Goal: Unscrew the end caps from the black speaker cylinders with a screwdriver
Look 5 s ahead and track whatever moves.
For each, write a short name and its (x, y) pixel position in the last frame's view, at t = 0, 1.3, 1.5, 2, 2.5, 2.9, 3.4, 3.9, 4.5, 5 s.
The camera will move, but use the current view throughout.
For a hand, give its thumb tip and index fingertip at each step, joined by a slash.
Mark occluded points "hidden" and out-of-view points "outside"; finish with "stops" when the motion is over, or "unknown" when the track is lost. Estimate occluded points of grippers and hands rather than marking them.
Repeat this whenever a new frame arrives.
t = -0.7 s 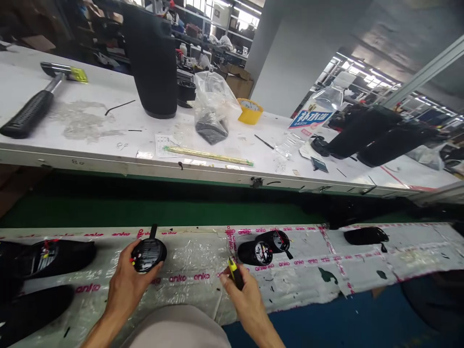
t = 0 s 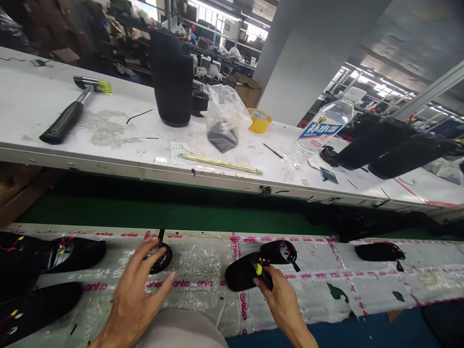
yellow and black utility knife: (262, 275) (227, 300) (218, 307) (212, 307) (212, 306) (209, 307) (204, 303) (224, 280) (212, 303) (215, 309)
black speaker cylinder: (245, 273) (169, 333) (169, 333) (172, 331) (172, 332) (173, 331) (172, 330) (173, 323) (174, 327) (163, 329)
left hand: (172, 267)/(168, 247) (179, 324)/(195, 282) (186, 324)/(192, 285) (187, 319)/(183, 272) (184, 318)/(174, 272) (183, 318)/(168, 273) (187, 315)/(174, 273) (163, 298)/(172, 273) (164, 315)/(192, 281) (176, 316)/(176, 273)

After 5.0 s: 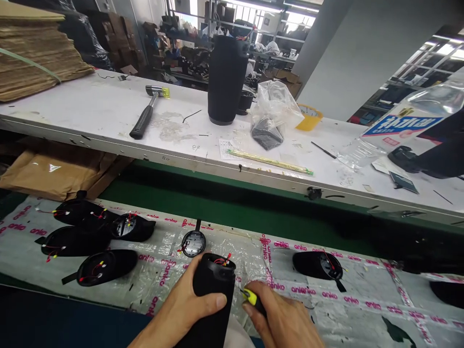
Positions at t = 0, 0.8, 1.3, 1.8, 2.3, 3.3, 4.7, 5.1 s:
yellow and black utility knife: (254, 300) (245, 300) (248, 302) (247, 297) (244, 303) (238, 291) (326, 254) (342, 278)
black speaker cylinder: (209, 303) (211, 305) (213, 305) (213, 306) (212, 309) (211, 300) hidden (222, 241)
black speaker cylinder: (317, 266) (317, 266) (317, 266) (317, 266) (317, 266) (317, 266) (326, 251) (290, 268)
left hand: (223, 294)/(217, 258) (229, 302)/(220, 258) (230, 304)/(222, 257) (228, 302)/(218, 255) (227, 304)/(216, 258) (231, 294)/(218, 256) unknown
right hand: (250, 301)/(246, 292) (247, 304)/(244, 295) (249, 302)/(248, 297) (251, 304)/(248, 296) (260, 311)/(251, 310) (246, 300)/(243, 283) (318, 256)/(324, 253) (323, 281)/(327, 280)

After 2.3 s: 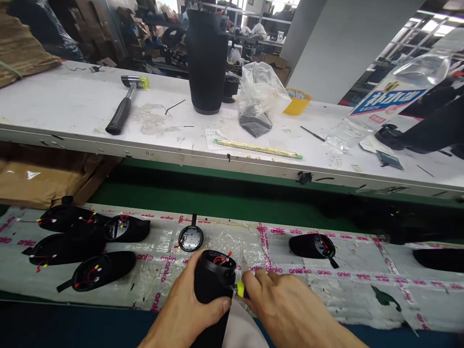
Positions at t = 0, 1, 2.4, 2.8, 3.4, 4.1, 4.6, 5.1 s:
yellow and black utility knife: (242, 290) (236, 280) (319, 236) (333, 256) (281, 251) (274, 267) (252, 279) (250, 283)
black speaker cylinder: (212, 300) (210, 291) hidden (219, 234) stops
black speaker cylinder: (312, 246) (312, 246) (323, 234) (291, 254) (235, 265) (221, 282) (219, 287) (220, 290)
left hand: (224, 293)/(212, 251) (227, 284)/(213, 249) unknown
right hand: (258, 295)/(249, 296) (244, 287)/(240, 271) (312, 238)/(317, 235) (316, 261)/(319, 260) (269, 258)/(266, 241) (262, 267)/(256, 258) (245, 283)/(247, 280) (245, 287)/(251, 289)

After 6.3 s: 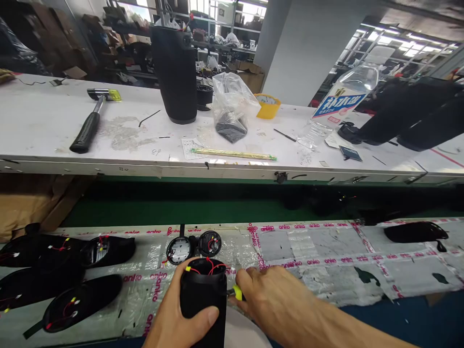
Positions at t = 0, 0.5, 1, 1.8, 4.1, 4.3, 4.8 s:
yellow and black utility knife: (238, 292) (223, 287) (222, 288) (221, 290) hidden (211, 301) (218, 294)
black speaker cylinder: (203, 304) (198, 300) (192, 300) (192, 299) (153, 306) (163, 323) (176, 326)
left hand: (214, 299)/(199, 260) (202, 290)/(192, 259) (201, 285)/(180, 252) (202, 284)/(180, 253) (138, 284)/(155, 265) (164, 295)/(179, 269) (188, 307)/(191, 261)
right hand: (234, 300)/(243, 296) (223, 297)/(231, 290) (226, 297)/(223, 297) (223, 298)/(224, 295) unknown

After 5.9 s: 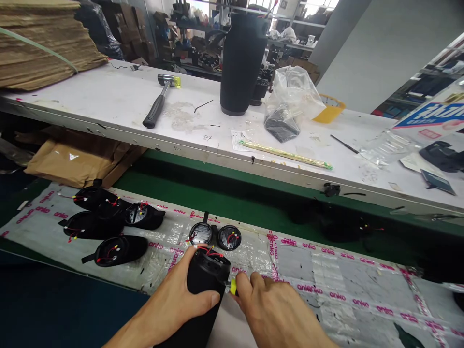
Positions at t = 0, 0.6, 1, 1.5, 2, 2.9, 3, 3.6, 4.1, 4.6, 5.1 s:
yellow and black utility knife: (234, 287) (235, 283) (235, 284) (230, 281) (241, 281) (270, 262) (273, 254) (296, 206) (331, 270) (280, 267) (256, 287)
black speaker cylinder: (198, 299) (199, 296) (199, 298) (198, 298) (198, 297) (169, 241) (173, 235) (176, 232) stops
black speaker cylinder: hidden hidden hidden hidden hidden hidden hidden (287, 207) (269, 271) (228, 290) (212, 297)
left hand: (218, 290)/(212, 247) (217, 289)/(218, 250) (217, 290)/(216, 252) (217, 289)/(214, 251) (213, 282)/(217, 250) (174, 245)/(159, 229) (178, 237)/(163, 224) (167, 242)/(145, 225) (239, 255)/(243, 235) (226, 268)/(247, 262) (211, 271)/(227, 262)
right hand: (254, 298)/(240, 290) (236, 288)/(235, 282) (238, 289)/(235, 282) (237, 287)/(234, 285) (244, 282)/(241, 278) (263, 261)/(262, 258) (267, 252)/(267, 248) (289, 207)/(294, 203) (314, 266)/(307, 261) (269, 273)/(264, 254) (255, 287)/(251, 284)

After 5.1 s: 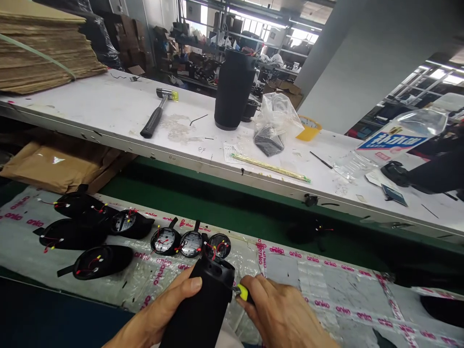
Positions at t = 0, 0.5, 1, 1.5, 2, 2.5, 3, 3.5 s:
yellow and black utility knife: (244, 294) (245, 294) (244, 298) (246, 303) (265, 296) (244, 296) (240, 296) (234, 293)
left hand: (201, 279)/(217, 269) (205, 282)/(221, 266) (205, 281)/(223, 265) (209, 288)/(223, 267) (202, 279)/(211, 263) (215, 296)/(224, 263) (208, 294)/(217, 263) (213, 295)/(211, 259)
right hand: (243, 294)/(240, 291) (245, 299)/(242, 292) (252, 302)/(248, 298) (254, 309)/(252, 308) (255, 292)/(251, 288) (242, 300)/(241, 294) (241, 298)/(235, 290) (235, 293)/(231, 288)

